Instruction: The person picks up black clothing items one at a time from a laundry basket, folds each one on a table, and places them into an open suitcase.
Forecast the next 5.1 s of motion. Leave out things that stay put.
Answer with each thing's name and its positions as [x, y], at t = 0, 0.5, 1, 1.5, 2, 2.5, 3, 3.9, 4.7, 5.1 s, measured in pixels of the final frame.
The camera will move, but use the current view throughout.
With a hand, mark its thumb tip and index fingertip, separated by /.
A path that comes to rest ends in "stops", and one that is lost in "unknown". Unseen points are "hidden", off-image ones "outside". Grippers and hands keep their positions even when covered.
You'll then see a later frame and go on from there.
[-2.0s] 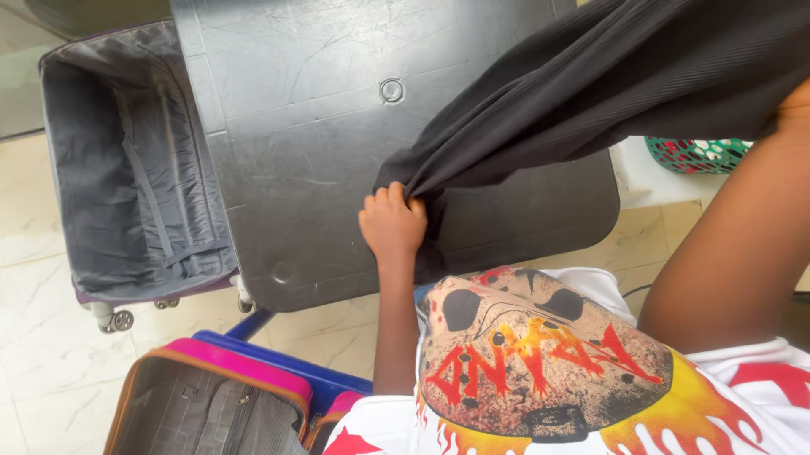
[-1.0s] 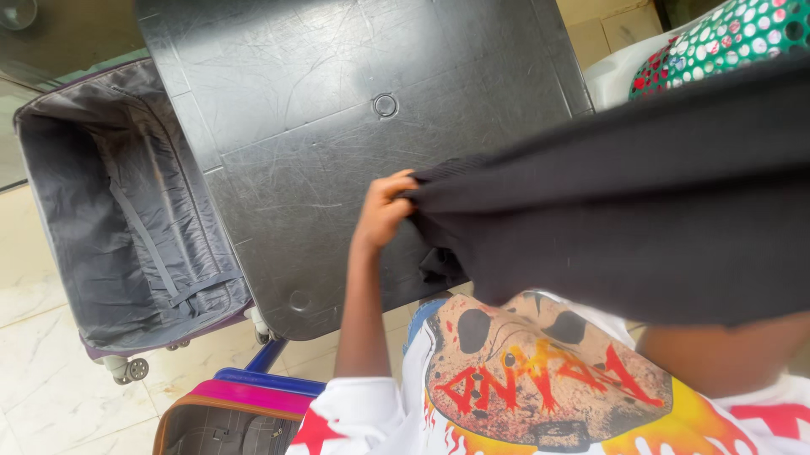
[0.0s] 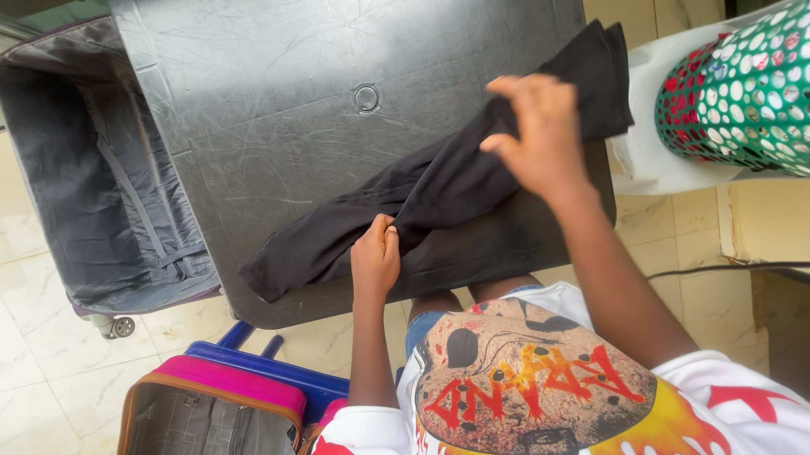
black ribbed leggings: [456, 177] [483, 165] [512, 175] [517, 173] [497, 202] [495, 217] [471, 171] [483, 151] [492, 163] [489, 159]
left hand: [390, 226]/[394, 229] [369, 206]/[357, 190] [387, 236]/[382, 230] [394, 247]/[383, 247] [381, 236]/[368, 236] [330, 257]/[322, 242] [284, 238]/[289, 233] [379, 166]/[378, 152] [428, 162]/[413, 155] [367, 202]/[355, 185]
right hand: [483, 147]/[500, 91] [450, 235]/[452, 227] [453, 188]/[453, 181] [453, 192]/[456, 191] [462, 189]/[464, 179] [463, 190]/[474, 185] [465, 208]/[460, 202] [481, 189]/[478, 188] [506, 114]/[502, 102] [502, 103]/[503, 101]

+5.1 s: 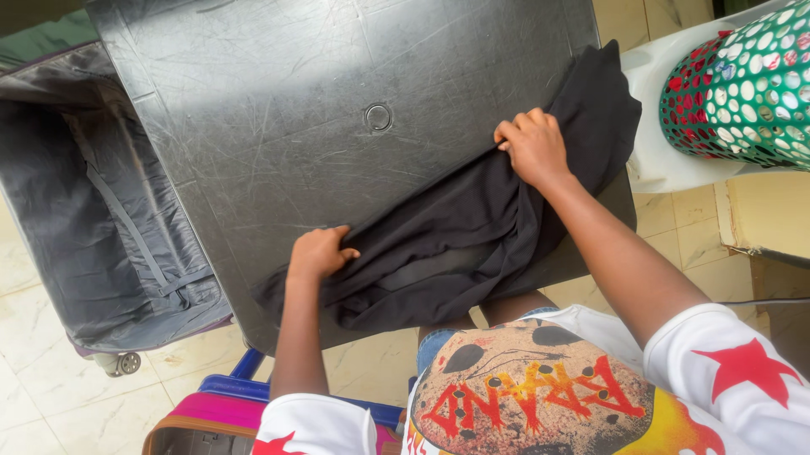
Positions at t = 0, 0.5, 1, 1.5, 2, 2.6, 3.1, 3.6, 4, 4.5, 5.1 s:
black ribbed leggings: [487, 202] [474, 199] [466, 211] [447, 229] [456, 243] [444, 228] [464, 234] [461, 238] [461, 246] [461, 237] [469, 213]
left hand: [359, 252]/[346, 232] [264, 277]/[255, 275] [259, 295]/[258, 293] [332, 343]/[300, 316] [293, 356]/[295, 347] [286, 327]/[273, 311] [327, 316]/[339, 314] [299, 322]/[294, 323] [293, 329]/[294, 318] [249, 339]/[270, 322] [274, 325]/[267, 328]
right hand: [499, 142]/[501, 139] [401, 268]/[382, 257] [400, 352]/[386, 315] [384, 340]/[385, 337] [475, 299]/[468, 277] [436, 247]/[439, 219] [334, 332]/[346, 311] [347, 343]/[338, 325] [320, 353]/[332, 344] [309, 397]/[290, 367] [397, 272]/[400, 261]

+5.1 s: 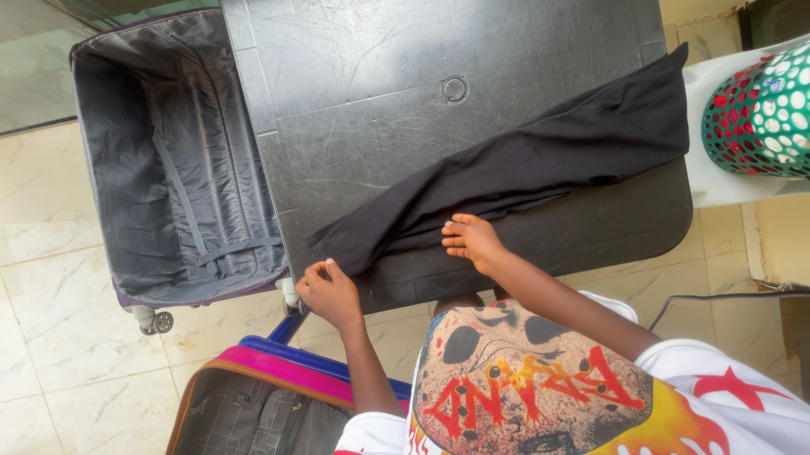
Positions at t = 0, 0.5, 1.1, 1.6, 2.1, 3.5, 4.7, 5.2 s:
left hand: [331, 261]/[324, 265] [311, 253]/[305, 244] [332, 262]/[337, 285] [315, 252]/[306, 253] [353, 246]/[322, 251] [286, 271]/[276, 285] [477, 138]/[471, 144] [455, 145]/[435, 140]
right hand: [450, 223]/[451, 218] [445, 203]/[444, 209] [476, 203]/[468, 213] [513, 204]/[504, 202] [619, 171]/[602, 175] [566, 107]/[571, 93] [574, 89]/[580, 85] [582, 55]/[589, 43]

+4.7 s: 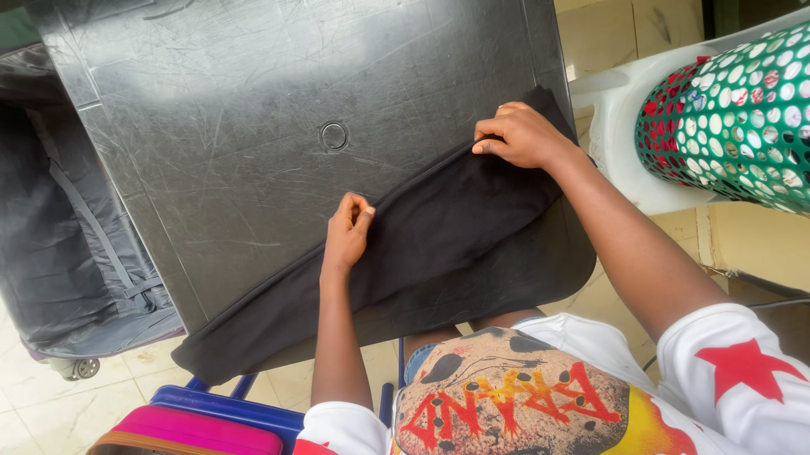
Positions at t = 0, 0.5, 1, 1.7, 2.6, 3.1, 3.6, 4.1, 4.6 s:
black ribbed leggings: [418, 227] [422, 221] [416, 227] [411, 251] [423, 287] [441, 290] [439, 295] [427, 304] [443, 279]
left hand: [373, 207]/[368, 210] [351, 213]/[330, 205] [366, 248]/[342, 222] [196, 369]/[183, 377] [295, 375]/[309, 353] [356, 382]/[358, 380] [356, 378]/[367, 377] [360, 374]/[370, 381] [361, 338]/[336, 325]
right hand: [473, 152]/[482, 145] [479, 117]/[487, 101] [477, 191]/[486, 144] [483, 197]/[505, 161] [311, 392]/[311, 355] [367, 348]/[354, 360] [387, 364]/[369, 355] [369, 405]/[350, 361] [496, 270]/[492, 235]

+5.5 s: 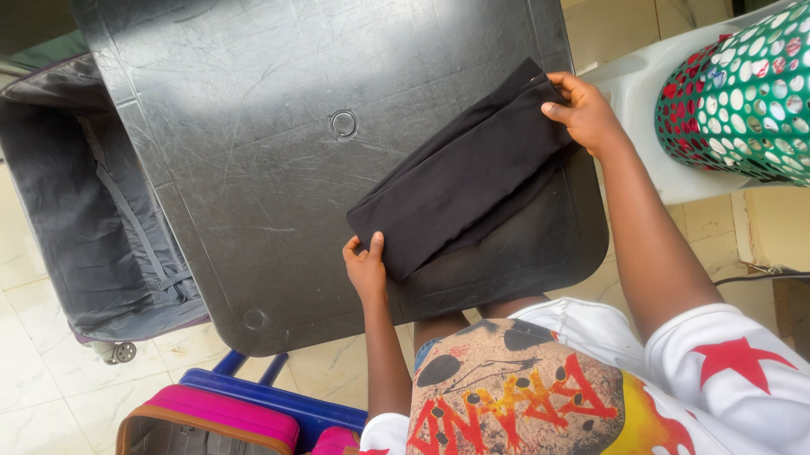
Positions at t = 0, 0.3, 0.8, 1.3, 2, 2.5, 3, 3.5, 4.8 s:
black ribbed leggings: [466, 177] [470, 176] [461, 182] [484, 169] [468, 188] [469, 187] [464, 196] [460, 209] [457, 184]
left hand: [377, 237]/[361, 241] [400, 232]/[377, 206] [388, 238]/[357, 219] [402, 249]/[403, 253] [395, 263]/[382, 266] [391, 218]/[379, 206] [386, 241]/[378, 246] [373, 246]/[364, 255] [412, 270]/[391, 235]
right hand: [543, 109]/[537, 82] [548, 100]/[569, 61] [514, 140]/[549, 100] [422, 264]/[420, 223] [526, 111]/[532, 89] [518, 121]/[517, 95] [511, 111]/[516, 96] [516, 124]/[528, 100] [406, 245]/[426, 198]

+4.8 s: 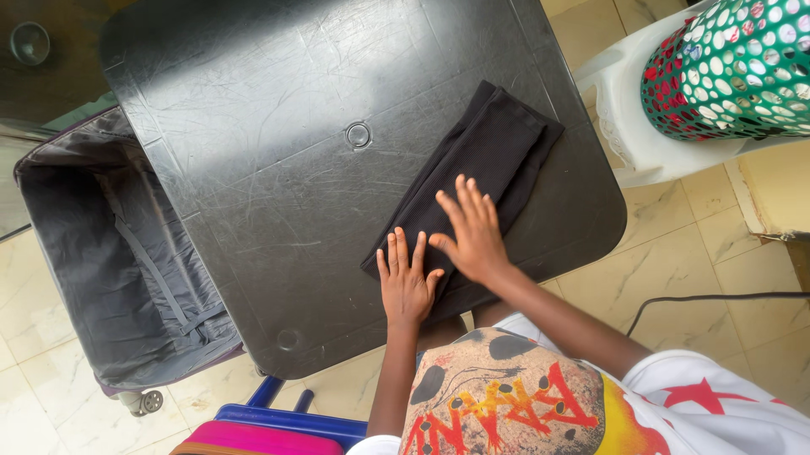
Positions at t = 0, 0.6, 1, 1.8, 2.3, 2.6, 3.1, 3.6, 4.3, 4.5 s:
black ribbed leggings: [471, 177] [461, 182] [466, 188] [461, 210] [469, 191] [470, 197] [468, 197] [472, 196] [478, 218] [472, 216]
left hand: [438, 266]/[414, 235] [374, 254]/[348, 253] [386, 267]/[391, 277] [445, 259]/[457, 256] [426, 227]/[420, 218] [429, 245]/[424, 246] [430, 243]/[419, 255] [463, 290]/[471, 228] [451, 264]/[445, 231] [451, 252]/[442, 237]
right hand: [431, 240]/[443, 194] [399, 332]/[391, 269] [413, 303]/[399, 266] [460, 296]/[441, 277] [520, 238]/[512, 199] [491, 248]/[511, 205] [500, 239]/[506, 215] [478, 284]/[481, 225] [513, 255]/[514, 231] [516, 216]/[521, 202]

